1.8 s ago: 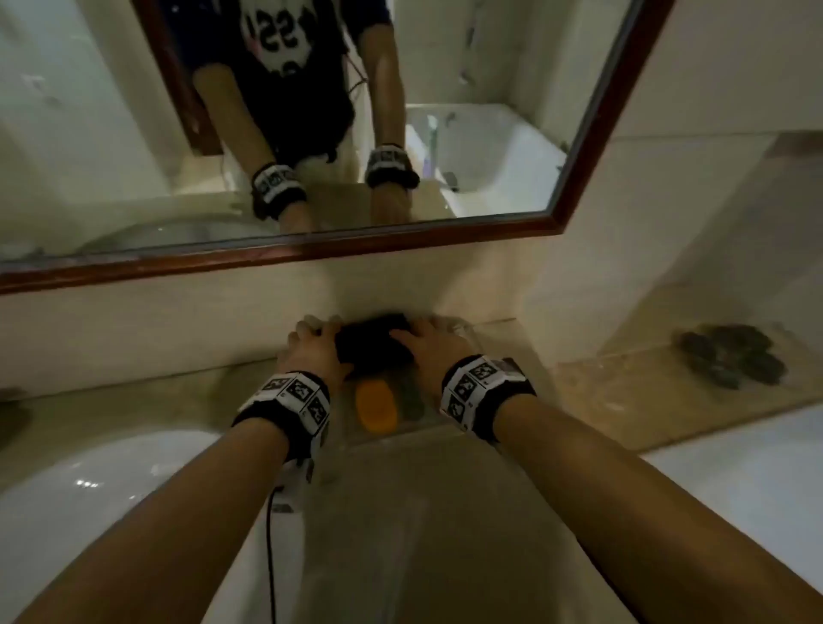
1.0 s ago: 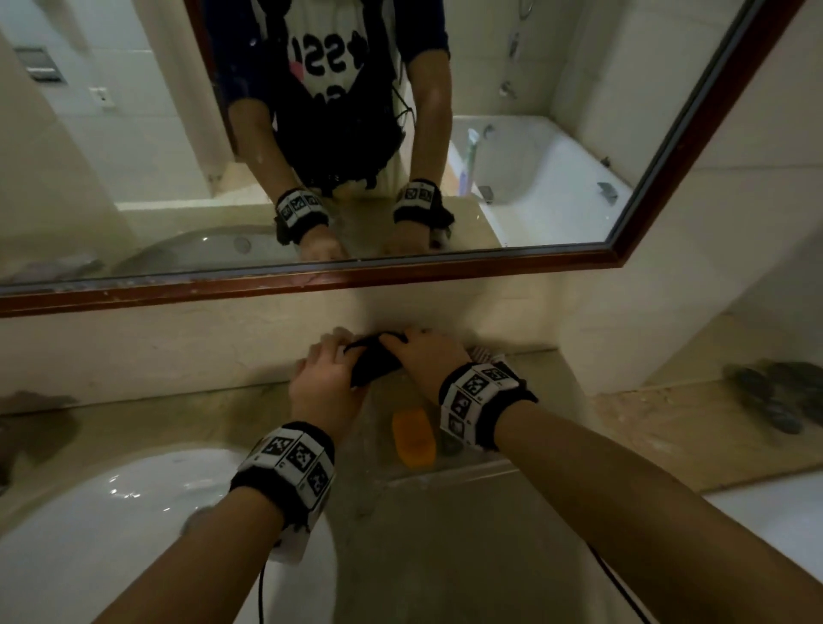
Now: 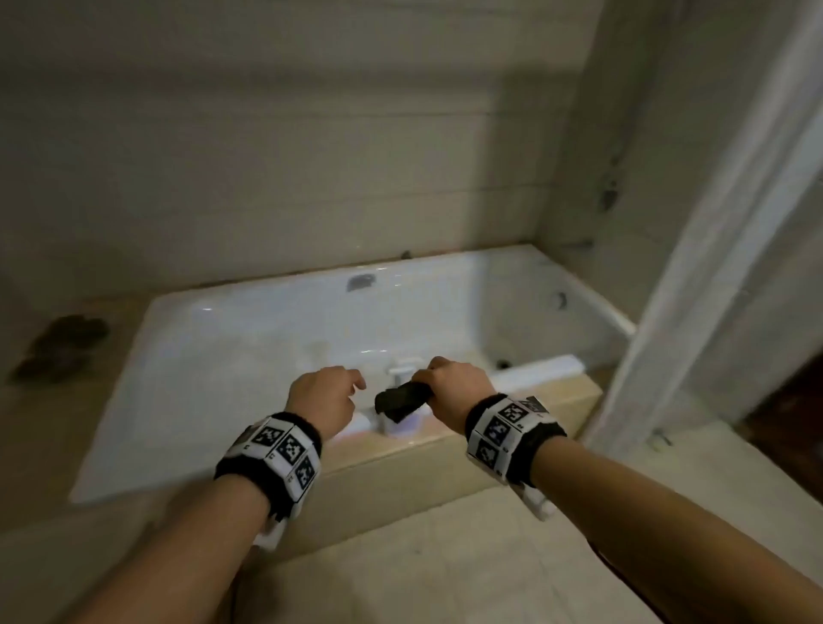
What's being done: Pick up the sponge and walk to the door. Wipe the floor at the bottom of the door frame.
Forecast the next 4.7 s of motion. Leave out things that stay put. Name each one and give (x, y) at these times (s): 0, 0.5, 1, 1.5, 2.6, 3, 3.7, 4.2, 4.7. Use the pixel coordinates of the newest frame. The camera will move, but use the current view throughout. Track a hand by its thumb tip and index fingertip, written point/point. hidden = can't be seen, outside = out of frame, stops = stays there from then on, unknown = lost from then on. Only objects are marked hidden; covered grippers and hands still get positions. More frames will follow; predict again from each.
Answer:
black sponge cloth: (404, 399) outside outside outside (770, 458) (757, 462) (721, 438) (731, 449) (749, 451)
left hand: (344, 390)/(367, 377) (771, 436)/(781, 441) outside outside (760, 450)/(772, 442) (758, 464)/(755, 459) (713, 440)/(726, 437) (734, 448)/(735, 452) (742, 451)/(757, 451)
right hand: (429, 391)/(411, 386) outside outside outside (785, 465)/(780, 462) (763, 464)/(760, 464) (768, 480)/(767, 472) (771, 489)/(767, 480) (785, 503)/(782, 491)

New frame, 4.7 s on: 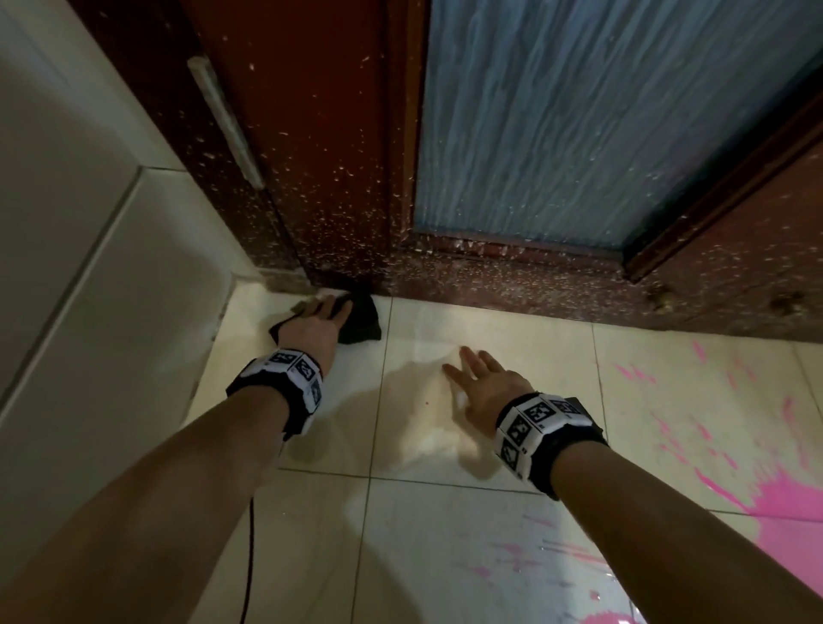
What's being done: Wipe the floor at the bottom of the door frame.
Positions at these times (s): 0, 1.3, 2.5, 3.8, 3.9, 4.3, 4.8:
black sponge cloth: (337, 319) (350, 412) (326, 375) (437, 419) (444, 427) (427, 439) (474, 323)
left hand: (325, 338)/(348, 299) (342, 482)/(366, 419) (295, 374)/(313, 337) (439, 462)/(460, 415) (462, 466)/(475, 423) (363, 472)/(361, 374) (372, 478)/(365, 369)
right hand: (469, 405)/(444, 361) (468, 413)/(445, 368) (480, 423)/(453, 377) (528, 421)/(501, 394) (512, 414)/(484, 384) (457, 460)/(398, 433) (492, 343)/(484, 311)

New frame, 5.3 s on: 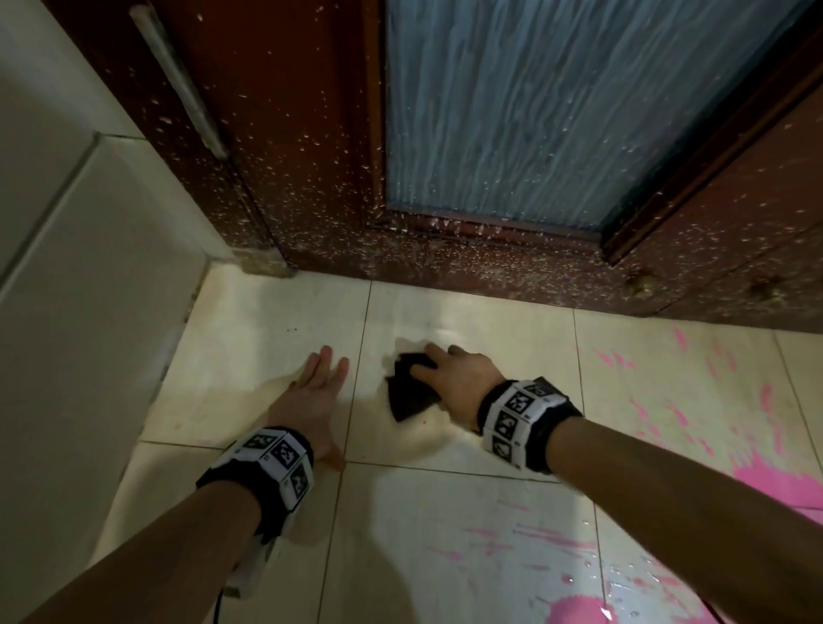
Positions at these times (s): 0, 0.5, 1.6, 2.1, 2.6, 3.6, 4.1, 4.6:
black sponge cloth: (418, 383) (412, 300) (385, 288) (420, 438) (441, 392) (510, 471) (509, 450) (467, 303)
right hand: (443, 392)/(409, 365) (422, 314)/(411, 281) (396, 300)/(386, 274) (450, 453)/(425, 448) (487, 442)/(459, 414) (578, 536)/(521, 480) (552, 509)/(512, 454) (479, 319)/(469, 287)

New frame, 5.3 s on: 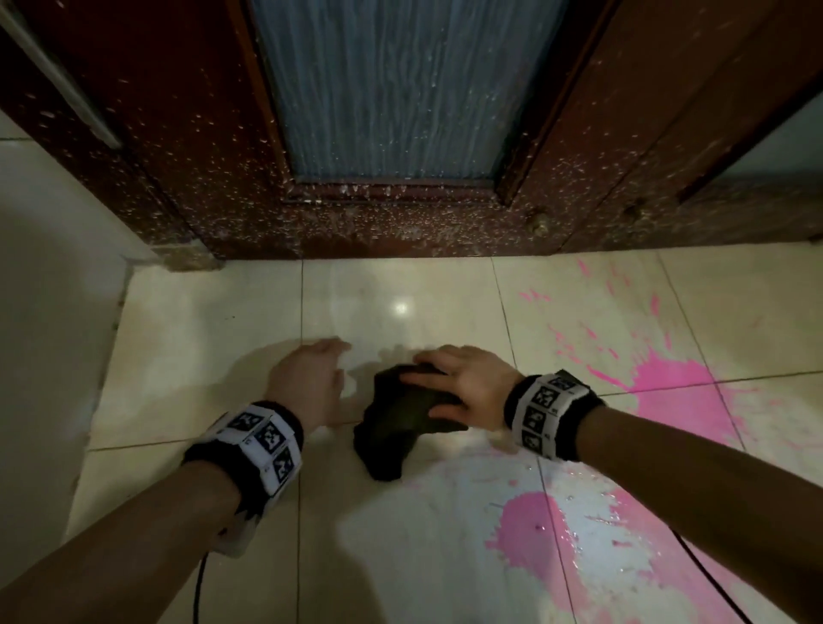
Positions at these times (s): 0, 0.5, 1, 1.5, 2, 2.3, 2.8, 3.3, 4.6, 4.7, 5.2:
black sponge cloth: (405, 414) (402, 432) (425, 411) (411, 398) (475, 380) (493, 355) (501, 339) (557, 373) (553, 303) (582, 331) (548, 271)
left hand: (342, 366)/(347, 329) (358, 401)/(379, 385) (427, 447)/(453, 399) (398, 457)/(398, 422) (477, 391)/(473, 343) (494, 367)/(488, 322) (507, 363)/(508, 315) (546, 402)/(563, 368) (549, 341)/(556, 290) (571, 368)/(587, 319) (538, 295)/(535, 256)
right hand: (433, 416)/(412, 385) (444, 431)/(404, 372) (552, 404)/(489, 357) (598, 407)/(549, 377) (635, 402)/(581, 368) (640, 383)/(591, 354) (634, 379)/(589, 339) (636, 364)/(592, 335) (646, 340)/(620, 316) (654, 342)/(632, 318) (646, 333)/(628, 315)

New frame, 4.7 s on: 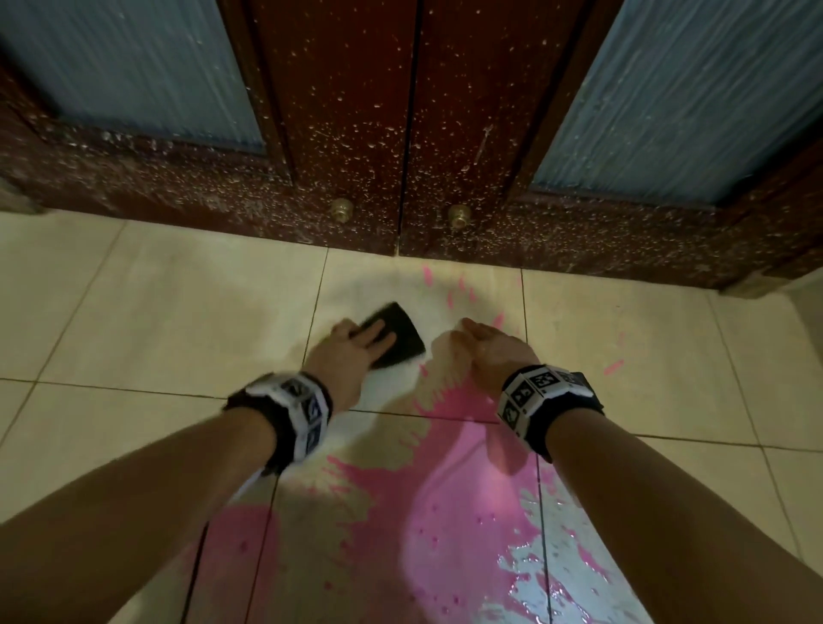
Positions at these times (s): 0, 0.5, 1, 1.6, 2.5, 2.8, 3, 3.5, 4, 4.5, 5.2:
black sponge cloth: (386, 337) (350, 263) (419, 362) (417, 275) (464, 282) (499, 358) (506, 384) (463, 389) (566, 274) (490, 347) (488, 305)
left hand: (362, 376)/(397, 326) (329, 286)/(341, 245) (392, 375)/(435, 354) (402, 306)/(411, 266) (444, 304)/(466, 267) (473, 368)/(512, 345) (485, 396)/(520, 366) (393, 379)/(407, 304) (382, 381)/(408, 305) (382, 382)/(408, 305) (384, 383)/(373, 293)
right hand: (462, 363)/(455, 334) (450, 350)/(456, 331) (493, 357)/(474, 318) (496, 351)/(487, 314) (541, 350)/(521, 316) (566, 355)/(540, 318) (542, 369)/(519, 324) (480, 428)/(459, 396) (583, 287)/(585, 274) (495, 340)/(477, 316) (494, 301)/(475, 274)

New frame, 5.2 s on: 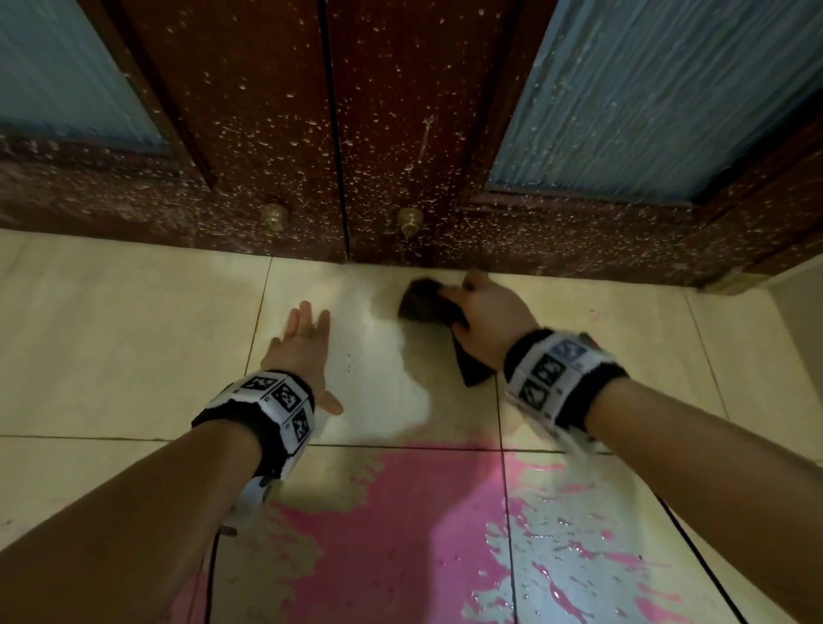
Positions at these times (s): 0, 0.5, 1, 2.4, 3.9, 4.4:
black sponge cloth: (447, 319) (375, 269) (399, 409) (456, 464) (479, 353) (522, 373)
left hand: (335, 410)/(322, 308) (340, 411)/(323, 307) (336, 405)/(324, 315) (338, 391)/(363, 346) (470, 386)/(457, 330) (517, 401)/(527, 353)
right hand: (453, 315)/(432, 284) (384, 273)/(378, 258) (404, 402)/(383, 388) (506, 481)/(448, 412) (629, 428)/(594, 386) (651, 411)/(624, 366)

